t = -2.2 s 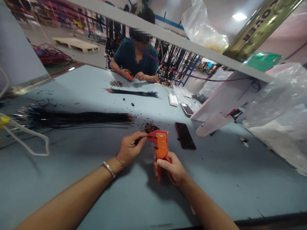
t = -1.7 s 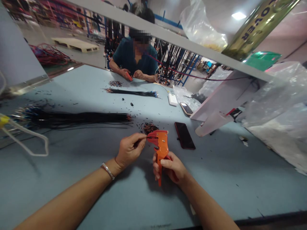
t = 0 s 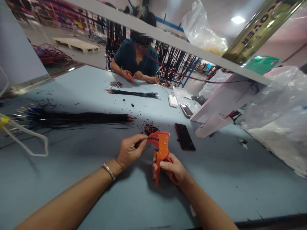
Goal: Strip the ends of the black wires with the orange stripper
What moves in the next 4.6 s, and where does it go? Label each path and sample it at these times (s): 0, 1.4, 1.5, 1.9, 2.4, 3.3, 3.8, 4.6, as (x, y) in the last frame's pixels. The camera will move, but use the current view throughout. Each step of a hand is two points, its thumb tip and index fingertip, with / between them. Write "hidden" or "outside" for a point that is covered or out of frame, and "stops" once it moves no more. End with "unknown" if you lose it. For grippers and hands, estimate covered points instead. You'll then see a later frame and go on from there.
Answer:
orange wire stripper: (163, 150) (163, 149) (163, 149) (163, 148) (170, 143) (165, 143) (153, 148) (153, 144)
left hand: (146, 140)/(149, 140) (145, 140)/(148, 140) (146, 140)/(149, 140) (146, 139)/(148, 140) (145, 138)/(146, 140) (148, 138)/(148, 141) (151, 144)/(151, 144) (155, 145)/(155, 146)
right hand: (161, 164)/(155, 161) (158, 161)/(157, 163) (158, 160)/(158, 163) (159, 159)/(161, 164) (166, 153)/(162, 151) (160, 156)/(159, 152) (155, 155)/(156, 144) (158, 152)/(155, 144)

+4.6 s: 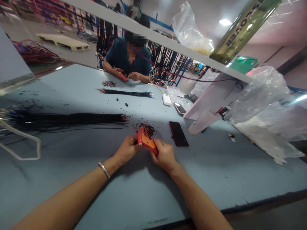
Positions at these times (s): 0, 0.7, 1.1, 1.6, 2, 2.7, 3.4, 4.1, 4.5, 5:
orange wire stripper: (148, 142) (147, 140) (166, 138) (162, 140) (157, 145) stops
left hand: (149, 143)/(149, 144) (146, 138)/(145, 141) (140, 133)/(140, 134) (140, 134)/(142, 136) (139, 134)/(143, 134) (139, 135)/(140, 136) (137, 133)/(138, 134) (140, 136)/(143, 136) stops
right hand: (153, 150)/(150, 143) (152, 147)/(151, 141) (161, 146)/(158, 141) (160, 149)/(155, 145) (157, 156)/(150, 152) (157, 156)/(150, 151) (157, 158)/(150, 152) (157, 158)/(149, 152) (157, 159)/(149, 153) (157, 160)/(148, 155)

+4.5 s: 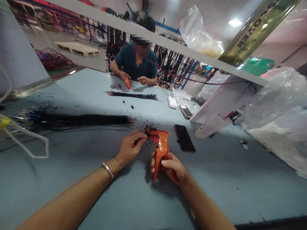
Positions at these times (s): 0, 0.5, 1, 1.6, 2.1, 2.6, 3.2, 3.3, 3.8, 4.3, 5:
right hand: (162, 163)/(154, 156) (162, 164)/(153, 158) (164, 167)/(155, 160) (166, 165)/(157, 159) (166, 166)/(158, 160) (165, 165)/(158, 161) (161, 164)/(159, 163) (161, 163)/(159, 163) (159, 162)/(160, 165) (158, 159)/(159, 162) (156, 158)/(161, 165)

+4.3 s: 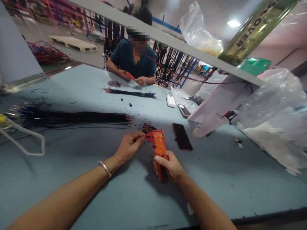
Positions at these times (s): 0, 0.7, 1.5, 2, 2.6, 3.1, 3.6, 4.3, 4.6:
orange wire stripper: (160, 147) (160, 147) (161, 145) (165, 144) (162, 144) (164, 143) (150, 149) (151, 143) (151, 142)
left hand: (145, 137)/(147, 140) (144, 137)/(147, 140) (145, 137)/(146, 142) (141, 133)/(140, 138) (142, 135)/(141, 139) (145, 137)/(144, 142) (151, 147)/(149, 146) (152, 145)/(154, 143) (151, 141)/(149, 146)
right hand: (156, 157)/(157, 161) (154, 156)/(159, 163) (157, 154)/(157, 158) (162, 150)/(159, 152) (161, 154)/(156, 152) (158, 155)/(156, 149) (157, 157)/(155, 145) (157, 153)/(155, 144) (155, 149)/(154, 146)

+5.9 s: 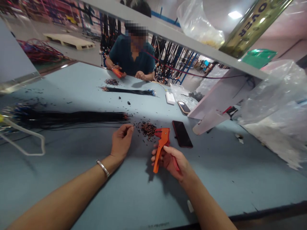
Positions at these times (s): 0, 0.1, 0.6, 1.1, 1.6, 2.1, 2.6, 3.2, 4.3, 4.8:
orange wire stripper: (163, 143) (160, 146) (158, 147) (156, 148) (155, 153) (165, 145) (170, 139) (175, 136) (162, 136) (165, 135)
right hand: (163, 147)/(157, 147) (161, 149)/(152, 150) (159, 153)/(152, 151) (151, 168)/(147, 153) (150, 171)/(144, 162) (156, 159)/(152, 154) (160, 148)/(158, 144) (162, 140)/(161, 137) (153, 139)/(152, 134) (155, 137)/(154, 131)

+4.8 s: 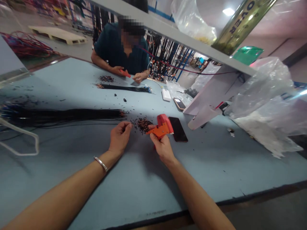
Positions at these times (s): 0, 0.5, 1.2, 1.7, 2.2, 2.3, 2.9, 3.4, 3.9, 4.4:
orange wire stripper: (162, 130) (176, 131) (157, 140) (161, 139) (162, 143) (162, 141) (160, 138) (161, 137) (157, 138) (155, 140)
short black wire: (126, 127) (129, 129) (130, 129) (128, 129) (129, 130) (129, 130) (130, 130) (131, 131) (132, 131) (133, 132)
left hand: (131, 125)/(132, 128) (134, 127)/(136, 128) (136, 127)/(137, 129) (134, 127)/(135, 129) (135, 127)/(138, 127) (134, 128)/(137, 127) (134, 128)/(136, 129) (136, 129)/(138, 130) (137, 129)/(139, 132) (139, 130)/(141, 132)
right hand: (151, 133)/(150, 127) (170, 134)/(167, 131) (152, 160)/(148, 140) (151, 155)/(149, 143) (149, 153)/(148, 142) (151, 151)/(150, 141) (153, 151)/(151, 141) (156, 153)/(151, 144) (156, 152)/(150, 148) (157, 154)/(148, 151)

